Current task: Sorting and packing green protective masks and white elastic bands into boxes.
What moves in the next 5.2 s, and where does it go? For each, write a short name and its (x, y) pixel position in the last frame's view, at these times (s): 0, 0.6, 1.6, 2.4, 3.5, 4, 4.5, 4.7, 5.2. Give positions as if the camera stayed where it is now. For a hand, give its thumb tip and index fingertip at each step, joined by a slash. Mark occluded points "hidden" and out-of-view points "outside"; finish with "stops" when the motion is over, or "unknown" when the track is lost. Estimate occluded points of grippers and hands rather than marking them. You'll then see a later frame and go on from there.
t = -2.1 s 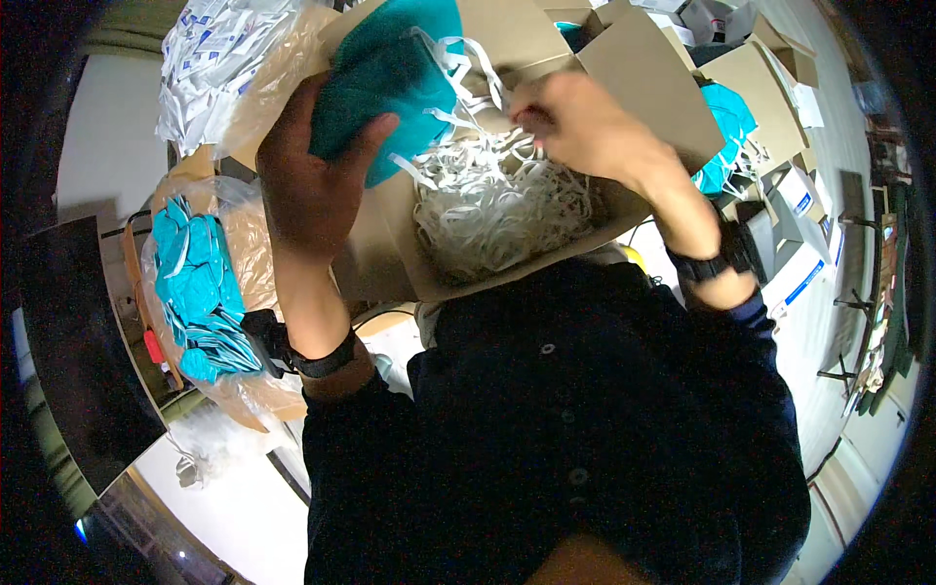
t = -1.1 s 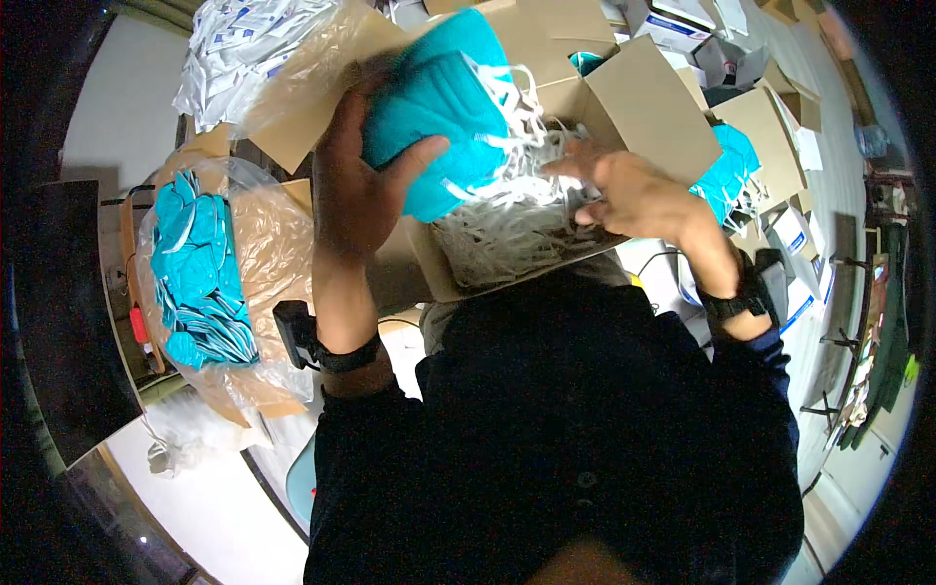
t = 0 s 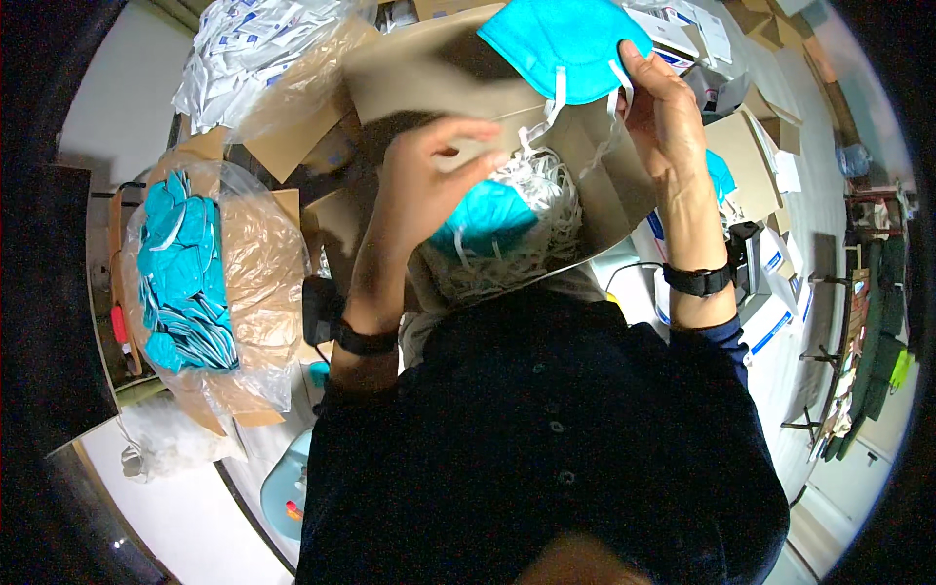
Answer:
teal mask with white straps: (565, 44) (545, 42) (513, 40) (531, 138) (552, 178) (519, 157) (573, 191) (593, 187) (593, 194)
left hand: (496, 161)/(491, 133) (545, 99)/(546, 90) (569, 100)/(556, 80) (441, 121)/(467, 153) (451, 203)/(446, 245) (362, 218)/(371, 256) (506, 215)/(524, 218) (476, 207)/(487, 174) (466, 197)/(463, 186)
right hand: (627, 44)/(622, 50) (616, 31)/(594, 25) (568, 53)/(558, 47) (577, 91)/(589, 57) (565, 88)/(576, 92) (622, 68)/(620, 75) (598, 79)/(590, 103) (617, 93)/(616, 110) (595, 106)/(607, 131)

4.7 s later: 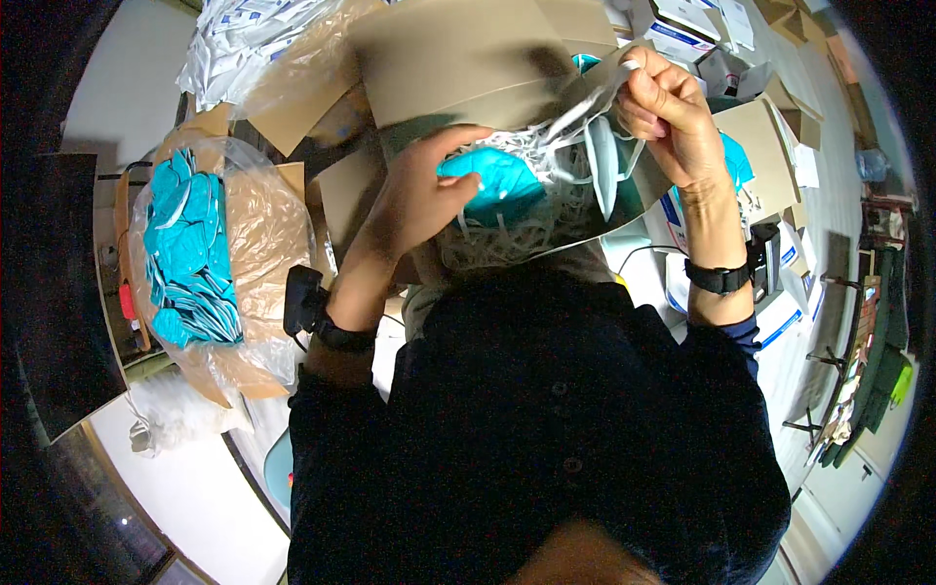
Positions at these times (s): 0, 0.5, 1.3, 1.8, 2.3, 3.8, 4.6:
teal mask with white straps: (603, 167) (604, 173) (589, 199) (576, 191) (593, 179) (603, 143) (582, 173)
teal mask with white straps: hidden (503, 184) (515, 139) (533, 109) (554, 92) (527, 152) (551, 164)
left hand: (480, 182)/(492, 147) (471, 170)/(468, 159) (468, 123)/(448, 107) (499, 165)/(497, 156) (408, 191)/(404, 179) (464, 175)/(466, 217) (481, 205)/(506, 177)
right hand: (632, 67)/(631, 85) (609, 80)/(621, 108) (555, 114)/(561, 118) (572, 81)/(569, 88) (585, 72)/(586, 78) (562, 75)/(579, 82) (606, 96)/(613, 140)

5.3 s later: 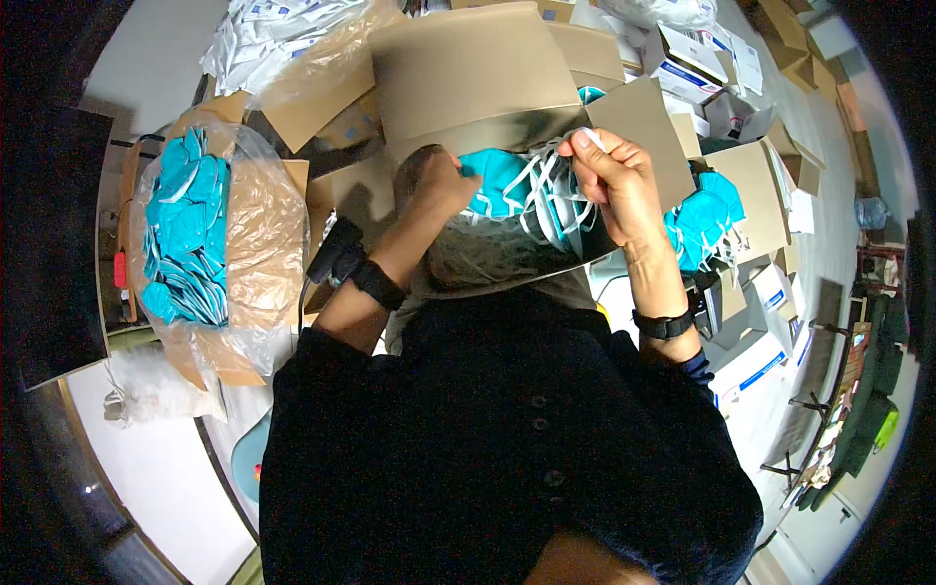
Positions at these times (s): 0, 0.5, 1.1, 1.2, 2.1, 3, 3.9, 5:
teal mask with white straps: (566, 215) (560, 216) (578, 204) (587, 197) (583, 182) hidden (601, 186) hidden
teal mask with white straps: (546, 212) (539, 214) (561, 201) (568, 193) (567, 176) hidden (583, 170) hidden
teal mask with white straps: (494, 183) (493, 184) (489, 143) (452, 120) (523, 86) (474, 177) (488, 169) hidden
left hand: (477, 182)/(450, 164) (485, 181)/(459, 174) (464, 152)/(449, 150) (436, 139)/(421, 140) (420, 177)/(396, 190) (477, 148)/(476, 187) (412, 198)/(397, 226) (480, 169)/(511, 167)
right hand: (576, 134)/(563, 153) (569, 140)/(558, 158) (605, 123)/(592, 135) (620, 109)/(602, 113) (576, 77)/(572, 87) (482, 154)/(482, 169) (611, 121)/(615, 129) (466, 309)/(499, 284)

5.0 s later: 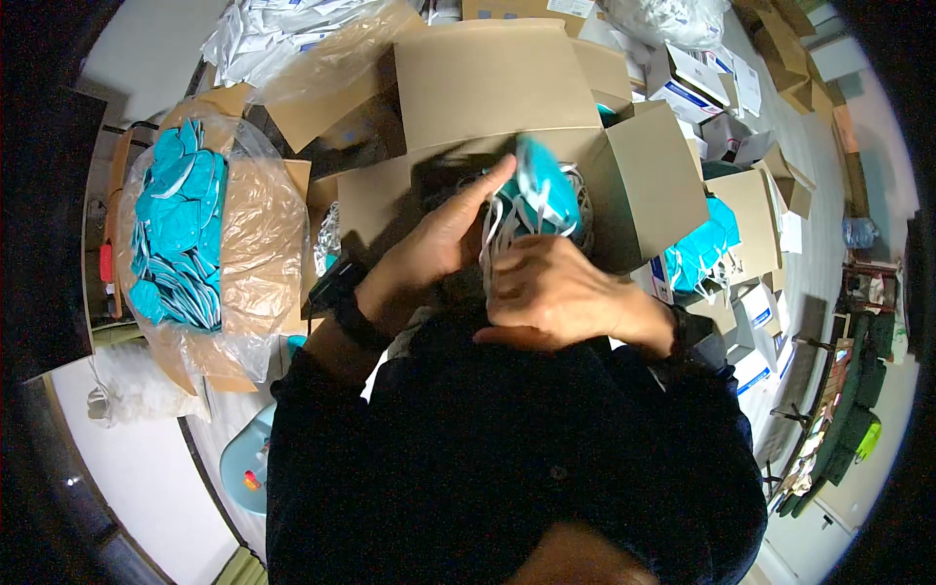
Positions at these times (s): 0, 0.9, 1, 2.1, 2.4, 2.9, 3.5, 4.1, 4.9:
bunch of teal masks with white straps: (538, 193) (593, 217) (599, 222) (439, 137) (475, 157) (446, 149) (424, 164) (422, 187) (429, 192)
left hand: (511, 195)/(536, 192) (585, 188)/(589, 191) (600, 201)/(595, 194) (435, 167)/(418, 155) (482, 186)/(462, 162) (436, 178)/(412, 159) (414, 212)/(395, 169) (412, 224)/(397, 187) (431, 242)/(410, 188)
right hand: (491, 333)/(526, 310) (516, 336)/(540, 324) (516, 335)/(540, 324) (581, 164)/(587, 153) (504, 188)/(519, 180) (508, 165)/(517, 167) (560, 133)/(559, 129) (575, 131)/(573, 123) (554, 132)/(553, 121)

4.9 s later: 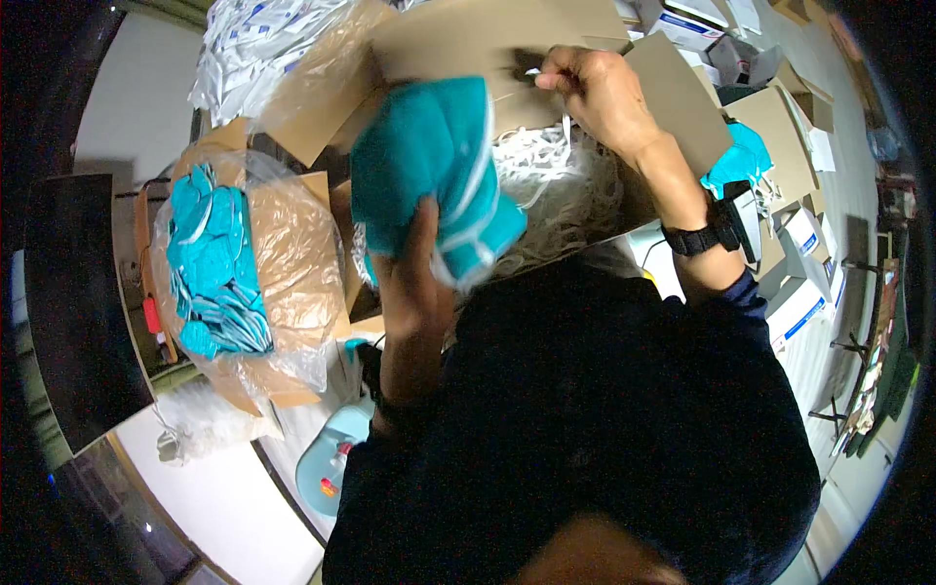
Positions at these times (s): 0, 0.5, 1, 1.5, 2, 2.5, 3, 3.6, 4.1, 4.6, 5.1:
bunch of teal masks with white straps: (434, 175) (424, 138) (438, 163) (467, 157) (460, 161) (465, 169) (499, 189) (490, 161) (486, 167) (449, 130) (464, 171)
left hand: (449, 224)/(414, 176) (423, 165)/(430, 141) (412, 201)/(443, 172) (441, 186)/(471, 180) (438, 180)/(478, 158) (470, 196)/(500, 172) (471, 211)/(495, 184) (463, 170)/(515, 166) (477, 157)/(469, 136) (447, 135)/(453, 124) (441, 168)/(439, 155)
right hand: (548, 85)/(544, 75) (494, 173)/(493, 168) (523, 100)/(505, 57) (525, 132)/(510, 91) (522, 155)/(523, 150) (491, 186)/(495, 170) (560, 97)/(544, 87) (497, 183)/(480, 92) (503, 120)/(487, 110) (483, 185)/(479, 165) (525, 126)/(509, 118)

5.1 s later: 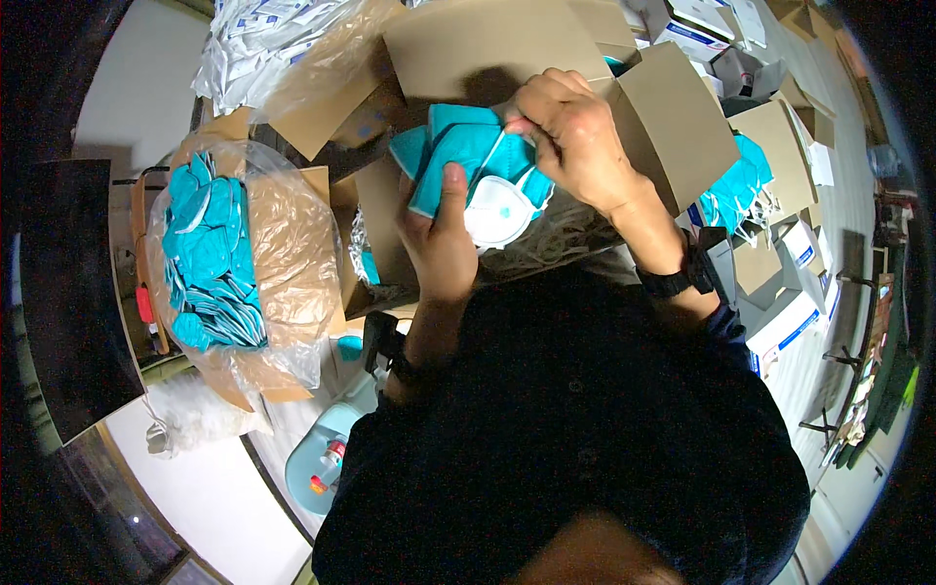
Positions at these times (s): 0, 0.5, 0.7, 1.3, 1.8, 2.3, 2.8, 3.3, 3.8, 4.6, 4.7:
bunch of teal masks with white straps: (475, 168) (467, 148) (492, 155) (525, 190) (463, 149) (465, 144) (446, 122) (487, 143) (480, 145) (497, 137) (501, 140)
left hand: (453, 164)/(451, 151) (498, 160)/(477, 137) (517, 184)/(498, 144) (505, 188)/(499, 198) (451, 155)/(453, 150) (429, 130)/(427, 126) (403, 127)/(409, 108) (453, 132)/(478, 125) (431, 131)/(468, 118) (457, 117)/(484, 111) (461, 121)/(480, 116)
right hand: (539, 127)/(524, 118) (485, 136)/(491, 132) (493, 135)/(499, 132) (526, 79)/(532, 80) (507, 152)/(511, 132) (565, 181)/(573, 185) (532, 146)/(538, 112) (509, 191)/(506, 175) (530, 203)/(525, 159) (542, 192)/(543, 201) (560, 190)/(562, 203)

